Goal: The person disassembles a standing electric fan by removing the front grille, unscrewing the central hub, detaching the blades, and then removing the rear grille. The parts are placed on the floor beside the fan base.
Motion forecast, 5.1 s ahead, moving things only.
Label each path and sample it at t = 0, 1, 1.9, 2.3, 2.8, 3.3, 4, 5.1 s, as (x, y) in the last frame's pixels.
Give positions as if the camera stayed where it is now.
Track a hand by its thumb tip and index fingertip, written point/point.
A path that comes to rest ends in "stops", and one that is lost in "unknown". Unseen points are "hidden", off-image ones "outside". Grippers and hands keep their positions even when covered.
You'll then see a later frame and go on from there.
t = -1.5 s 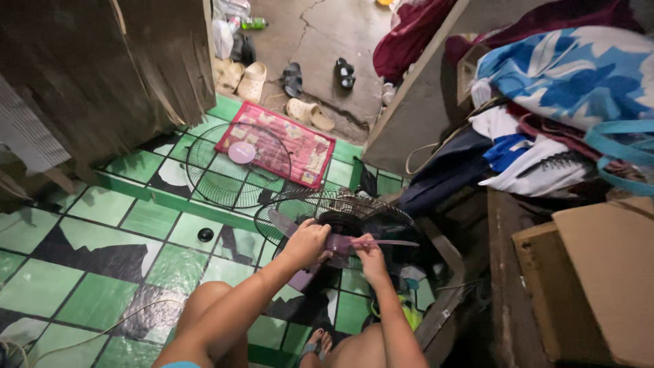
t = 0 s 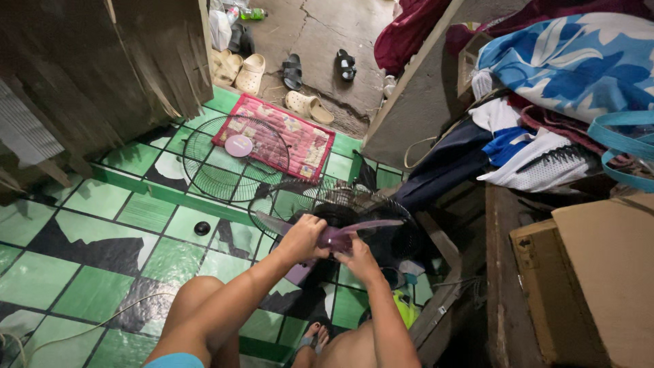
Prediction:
translucent purple fan blade: (335, 239) (331, 237) (330, 237) (328, 247) (297, 248) (102, 219) (133, 237) (133, 220)
left hand: (326, 252)/(324, 226) (327, 253)/(325, 225) (324, 252)/(323, 230) (324, 262)/(323, 241) (292, 264)/(292, 244) (101, 225)/(94, 223) (126, 233)/(123, 250) (243, 186)/(232, 158)
right hand: (335, 255)/(343, 235) (333, 257)/(345, 238) (336, 254)/(343, 232) (336, 264)/(342, 243) (305, 265)/(314, 236) (184, 302)/(178, 267) (190, 291)/(183, 285) (261, 264)/(264, 241)

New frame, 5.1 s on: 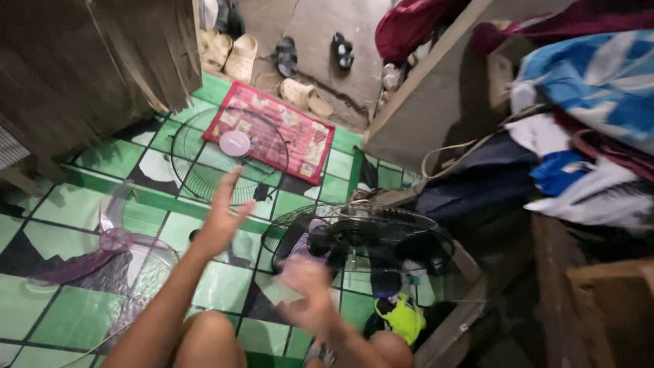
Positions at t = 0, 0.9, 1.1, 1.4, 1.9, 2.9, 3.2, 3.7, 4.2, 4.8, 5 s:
left hand: (252, 206)/(237, 171) (294, 208)/(306, 195) (293, 209)/(305, 195) (294, 210)/(304, 197) (295, 209)/(303, 198) (293, 209)/(305, 197) (295, 208)/(305, 197) (293, 207)/(303, 196) (292, 206)/(305, 194) (338, 263)/(339, 248) (341, 255)/(344, 238)
right hand: (280, 302)/(284, 278) (350, 233)/(342, 239) (339, 233)/(341, 243) (362, 234)/(342, 239) (358, 235)/(345, 234) (354, 233)/(345, 251) (354, 234)/(345, 251) (340, 234)/(358, 238) (337, 232)/(355, 235) (356, 236)/(349, 239) (346, 235)/(347, 252)

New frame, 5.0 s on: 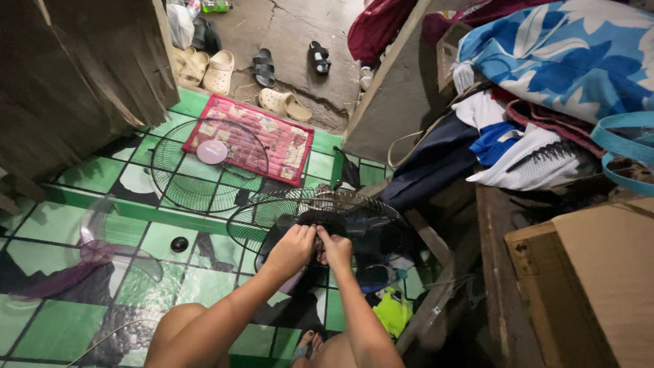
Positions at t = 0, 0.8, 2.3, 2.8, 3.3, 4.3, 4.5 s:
left hand: (309, 246)/(311, 229) (322, 249)/(311, 225) (304, 235)/(307, 233) (306, 227)/(309, 235) (310, 226)/(309, 239) (311, 229)/(311, 243) (312, 236)/(313, 240)
right hand: (318, 228)/(322, 246) (333, 225)/(311, 231) (319, 238)/(329, 226) (316, 235)/(328, 231) (312, 234)/(333, 233) (331, 228)/(340, 231) (321, 230)/(333, 231)

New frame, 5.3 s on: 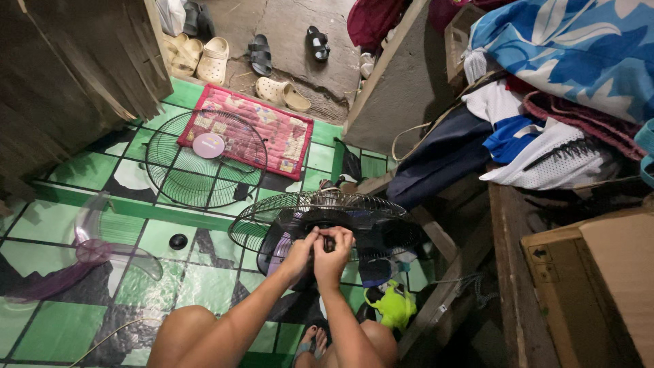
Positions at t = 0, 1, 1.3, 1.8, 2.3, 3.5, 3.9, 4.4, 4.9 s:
right hand: (319, 236)/(326, 235) (331, 229)/(343, 234) (319, 233)/(340, 235) (329, 242)/(342, 237) (327, 235)/(336, 237) (339, 233)/(330, 239) (324, 234)/(336, 236) (334, 234)/(341, 235) (316, 239)/(338, 232)

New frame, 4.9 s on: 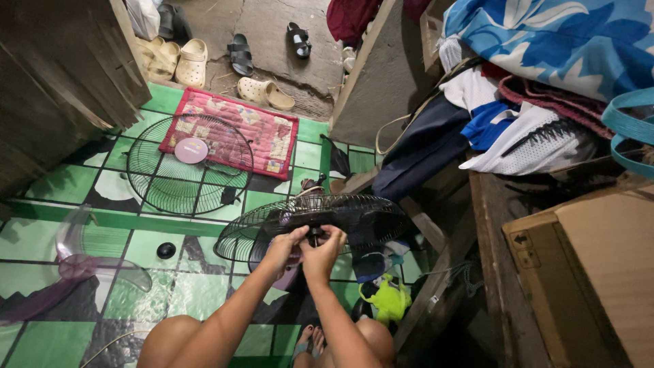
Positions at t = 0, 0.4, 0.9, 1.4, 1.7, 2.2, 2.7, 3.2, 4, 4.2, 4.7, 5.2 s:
black plastic ring nut: (315, 234) (312, 232) (313, 230) (312, 234) (313, 233) (308, 233) (312, 244) (311, 251) (137, 246) (144, 249) (150, 243) (151, 240)
left hand: (303, 229)/(308, 239) (300, 237)/(305, 236) (304, 225)/(303, 240) (306, 226)/(307, 236) (304, 227)/(309, 234) (301, 230)/(306, 231) (310, 239)/(314, 241) (311, 262)/(310, 260) (135, 246)/(131, 245) (142, 242)/(136, 247) (144, 236)/(133, 238) (151, 220)/(142, 208)
right hand: (302, 237)/(324, 229) (328, 226)/(322, 232) (313, 227)/(322, 230) (305, 235)/(316, 229) (326, 232)/(322, 233) (314, 225)/(326, 228) (298, 247)/(318, 234) (299, 268)/(317, 246) (305, 266)/(310, 256) (309, 278)/(311, 265) (312, 275)/(312, 262) (395, 229)/(396, 233)

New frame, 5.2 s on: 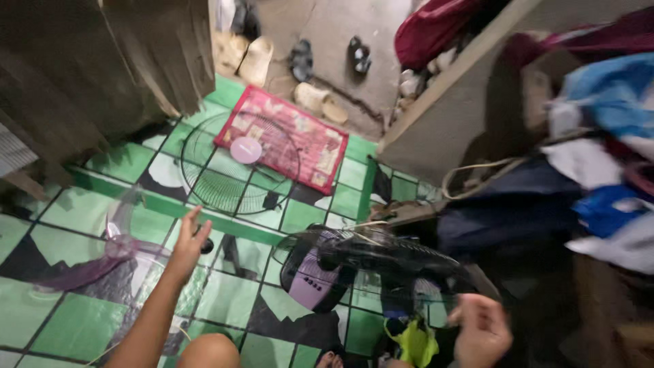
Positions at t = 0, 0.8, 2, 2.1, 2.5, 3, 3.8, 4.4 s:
black wire rear grille with open center: (383, 261) (384, 272) (188, 253) (156, 255) (99, 331) (86, 362) (95, 365) outside
left hand: (209, 225)/(199, 208) (299, 260)/(302, 245) (20, 288)/(40, 273) outside/(10, 307) outside outside outside outside
right hand: (467, 293)/(465, 296) (483, 309)/(475, 298) (312, 318)/(324, 295) (262, 333)/(269, 308) outside/(188, 361) stops

